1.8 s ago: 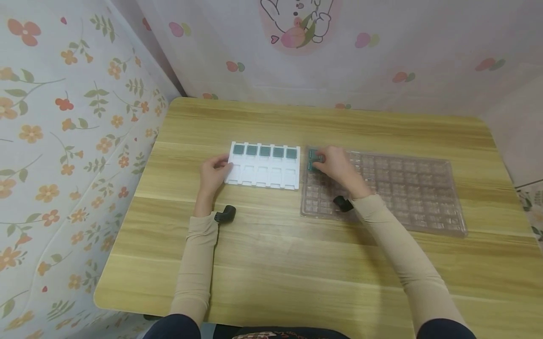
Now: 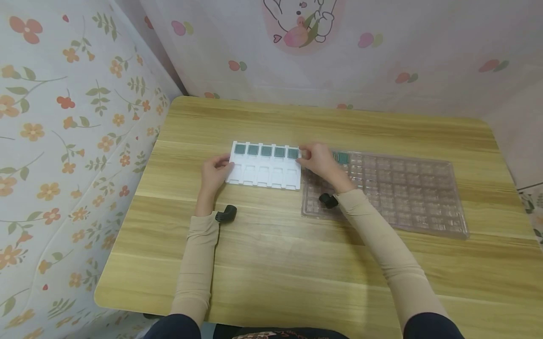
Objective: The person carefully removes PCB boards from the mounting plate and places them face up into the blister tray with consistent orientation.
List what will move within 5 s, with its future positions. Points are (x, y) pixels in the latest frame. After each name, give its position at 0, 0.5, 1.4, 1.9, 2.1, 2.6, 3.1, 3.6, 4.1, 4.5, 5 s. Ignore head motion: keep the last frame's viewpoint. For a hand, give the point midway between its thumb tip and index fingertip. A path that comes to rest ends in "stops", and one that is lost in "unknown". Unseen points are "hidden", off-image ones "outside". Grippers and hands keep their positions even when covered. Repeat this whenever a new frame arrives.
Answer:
small green PCB board: (293, 153) (293, 153) (293, 153) (293, 153) (293, 153) (294, 152) (296, 152) (302, 155) (313, 159) (320, 163) (329, 166)
right hand: (301, 154) (298, 153) (297, 154) (297, 154) (297, 153) (298, 153) (301, 153) (306, 156) (315, 159) (322, 164) (331, 167)

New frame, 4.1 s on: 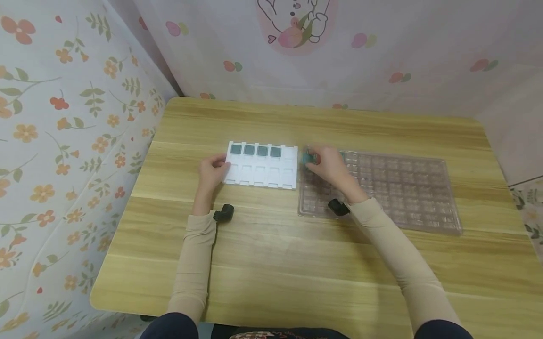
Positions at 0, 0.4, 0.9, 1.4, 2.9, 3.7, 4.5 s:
small green PCB board: (308, 158) (316, 162) (324, 165) (335, 168) stops
right hand: (311, 159) (317, 163) (326, 166) (339, 168) (346, 169) stops

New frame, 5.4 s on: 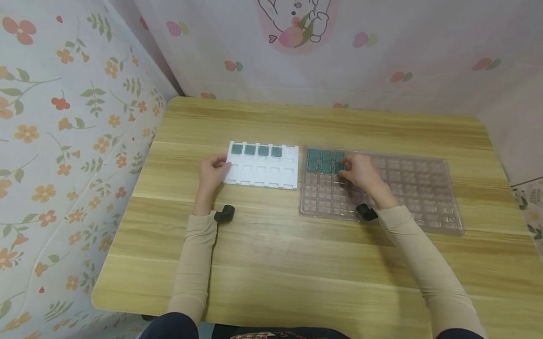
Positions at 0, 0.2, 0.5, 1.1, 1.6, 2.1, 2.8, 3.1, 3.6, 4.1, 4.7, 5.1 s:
right hand: (344, 168) (342, 167) (339, 167) (332, 163) (323, 160) (315, 158) (308, 155) (307, 154) (301, 155) (297, 154) (292, 154) (288, 153)

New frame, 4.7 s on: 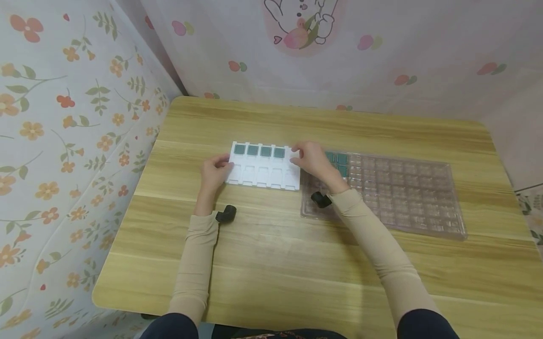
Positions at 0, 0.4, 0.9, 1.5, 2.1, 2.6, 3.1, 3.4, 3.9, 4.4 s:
right hand: (295, 155) (291, 154) (286, 153) stops

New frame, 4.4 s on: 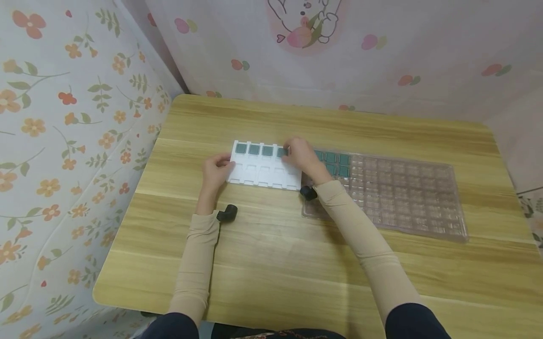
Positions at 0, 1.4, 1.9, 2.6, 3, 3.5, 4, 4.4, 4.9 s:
small green PCB board: (283, 152) (298, 154) (308, 156) (319, 162) (322, 165) (322, 172) (319, 176) stops
right hand: (287, 152) (303, 154) (311, 157) (322, 164) (324, 167) (323, 174) (322, 178) stops

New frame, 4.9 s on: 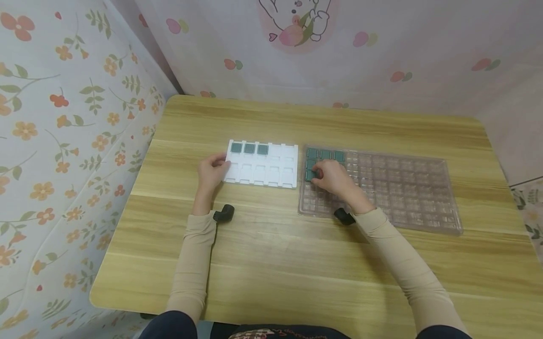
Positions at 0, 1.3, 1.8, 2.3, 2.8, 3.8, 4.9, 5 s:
right hand: (315, 176) (312, 173) (308, 169) (304, 166) (299, 164) (288, 160) (277, 156) (277, 156)

